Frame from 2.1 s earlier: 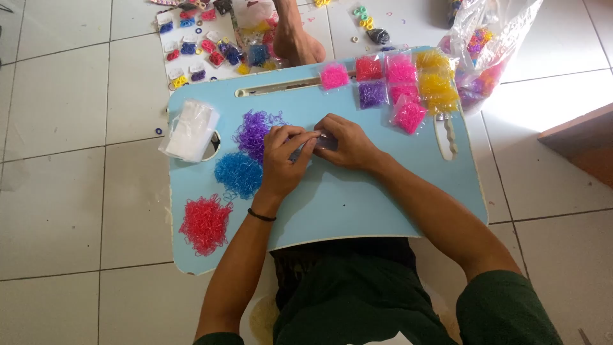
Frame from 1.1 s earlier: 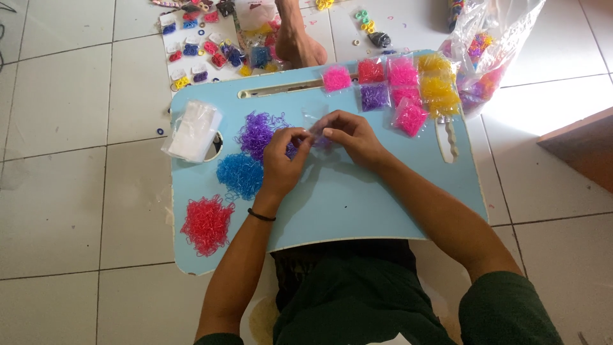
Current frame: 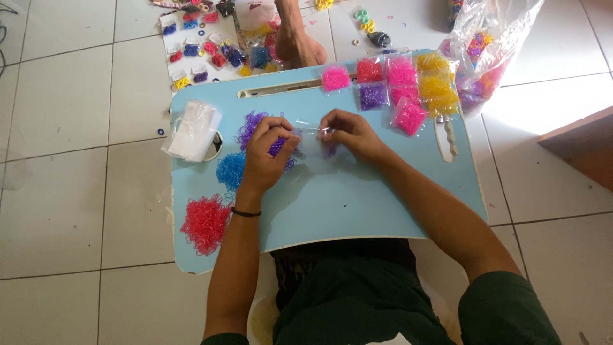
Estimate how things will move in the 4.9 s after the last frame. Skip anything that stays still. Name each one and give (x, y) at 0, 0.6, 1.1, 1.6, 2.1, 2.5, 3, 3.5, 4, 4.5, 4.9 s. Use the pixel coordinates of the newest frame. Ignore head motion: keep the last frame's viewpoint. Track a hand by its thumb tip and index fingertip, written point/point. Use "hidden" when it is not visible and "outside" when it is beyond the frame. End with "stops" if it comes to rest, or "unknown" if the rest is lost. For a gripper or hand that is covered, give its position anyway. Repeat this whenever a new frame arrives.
left hand: (298, 135)/(295, 144) (318, 143)/(309, 150) (318, 149)/(315, 152) (320, 151)/(312, 153) (319, 147)/(314, 148) (319, 149)/(315, 148) (316, 147)/(315, 145) (319, 149)/(318, 139) (281, 136)/(276, 134) (293, 131)/(290, 131) (311, 140)/(311, 134)
right hand: (325, 137)/(320, 131) (316, 153)/(310, 121) (310, 154)/(308, 128) (311, 154)/(312, 131) (313, 149)/(312, 120) (314, 153)/(313, 122) stops

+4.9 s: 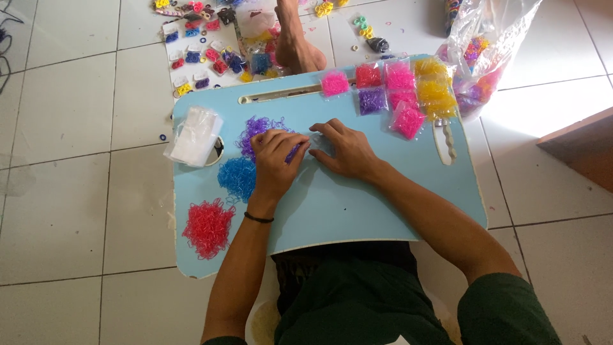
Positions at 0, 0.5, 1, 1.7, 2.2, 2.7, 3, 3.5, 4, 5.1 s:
left hand: (310, 142)/(309, 137) (309, 141)/(308, 137) (281, 133)/(277, 128) (286, 135)/(285, 132) (288, 135)/(287, 132) (308, 144)/(308, 142) (308, 143)/(312, 140) (306, 145)/(314, 141) (301, 144)/(312, 135) (301, 142)/(299, 141)
right hand: (315, 152)/(312, 129) (316, 152)/(312, 128) (313, 143)/(315, 115) (318, 149)/(312, 119) (318, 149)/(312, 118) (316, 152)/(310, 119) (316, 154)/(307, 120) (315, 153)/(308, 117) stops

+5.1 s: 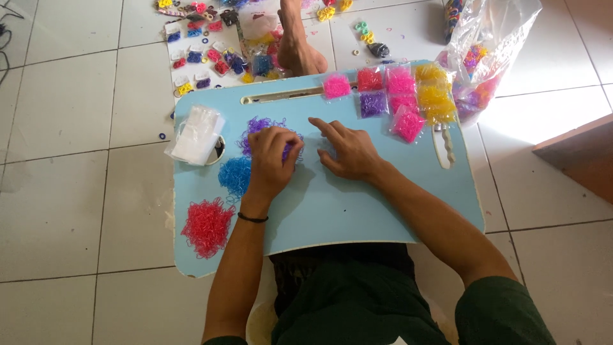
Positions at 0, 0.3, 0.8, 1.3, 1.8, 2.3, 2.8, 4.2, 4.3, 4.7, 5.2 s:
small clear plastic bag: (326, 146) (322, 150) (329, 146) (328, 146) (324, 151) (324, 151) (337, 134) (326, 149) stops
left hand: (303, 143)/(301, 142) (311, 145)/(311, 141) (295, 147)/(290, 140) (291, 135)/(291, 135) (311, 147)/(311, 146) (312, 146)/(313, 142) (289, 135)/(289, 131) (305, 142)/(307, 139) (304, 142)/(305, 137) (306, 143)/(306, 137) (310, 147)/(313, 138)
right hand: (323, 151)/(312, 119) (315, 157)/(309, 120) (318, 150)/(317, 111) (318, 151)/(315, 114) (315, 159)/(313, 113) (314, 160)/(311, 114) (331, 136)/(338, 94) (315, 157)/(313, 113) stops

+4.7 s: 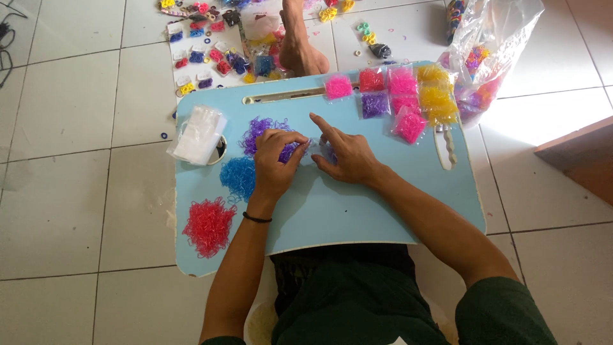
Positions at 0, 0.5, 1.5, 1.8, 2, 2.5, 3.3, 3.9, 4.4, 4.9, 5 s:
small clear plastic bag: (326, 150) (324, 151) (314, 143) (313, 144) (313, 145) (319, 154) (318, 163) (348, 167) (244, 111) (364, 186) (374, 193)
left hand: (307, 144)/(307, 137) (311, 148)/(314, 139) (313, 146)/(309, 145) (309, 144)/(306, 144) (307, 143)/(309, 143) (319, 156)/(321, 146) (332, 177)/(331, 156) (370, 181)/(380, 182) (268, 108)/(280, 105) (368, 207)/(376, 202) (378, 211)/(387, 206)
right hand: (315, 158)/(313, 114) (315, 157)/(314, 114) (320, 148)/(316, 144) (321, 148)/(318, 143) (320, 147)/(317, 143) (327, 154)/(323, 149) (320, 163)/(318, 166) (337, 145)/(337, 153) (287, 164)/(280, 136) (297, 154)/(294, 151) (298, 152)/(293, 150)

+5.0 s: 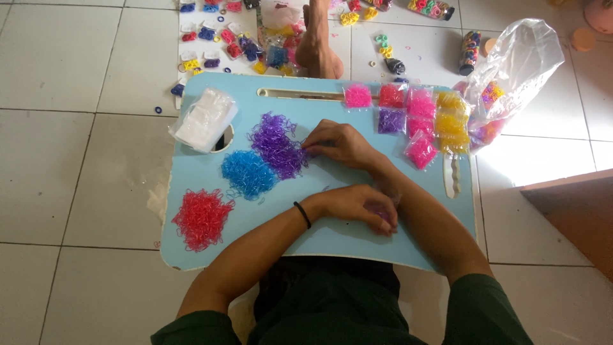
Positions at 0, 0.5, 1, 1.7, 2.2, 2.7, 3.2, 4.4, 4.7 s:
small clear plastic bag: (383, 206) (371, 186) (367, 173) (366, 172) (360, 175) (353, 167) (368, 166) (373, 175) (389, 239)
left hand: (385, 224)/(392, 221) (383, 196)/(388, 192) (379, 184)/(383, 179) (380, 185)/(384, 176) (378, 186)/(383, 176) (372, 175)/(376, 164) (371, 174)/(380, 172) (375, 185)/(380, 177) (382, 241)/(390, 238)
right hand: (310, 152)/(305, 149) (335, 127)/(331, 123) (369, 153)/(363, 146) (373, 160)/(363, 149) (361, 171)/(370, 169) (356, 170)/(362, 169) (371, 147)/(378, 153) (369, 136)/(367, 139) (328, 152)/(322, 134)

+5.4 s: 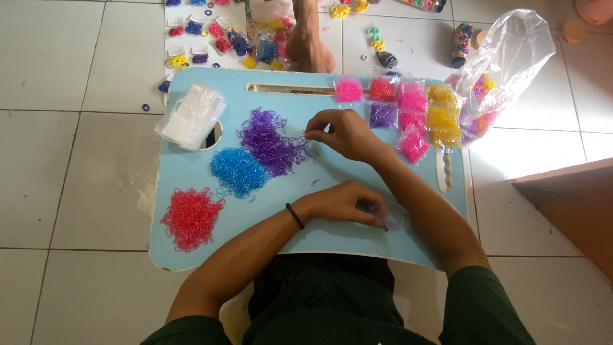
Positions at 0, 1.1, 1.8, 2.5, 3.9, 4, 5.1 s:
small clear plastic bag: (382, 217) (364, 163) (365, 160) (358, 155) (362, 160) (363, 161) (381, 262)
left hand: (379, 226)/(382, 223) (372, 171)/(373, 160) (370, 167)/(372, 156) (366, 164)/(368, 151) (367, 163)/(370, 150) (365, 162)/(369, 151) (375, 265)/(385, 262)
right hand: (310, 137)/(308, 133) (387, 137)/(375, 133) (380, 148)/(374, 144) (377, 165)/(366, 154) (378, 159)/(366, 149) (379, 159)/(367, 150) (320, 182)/(318, 181)

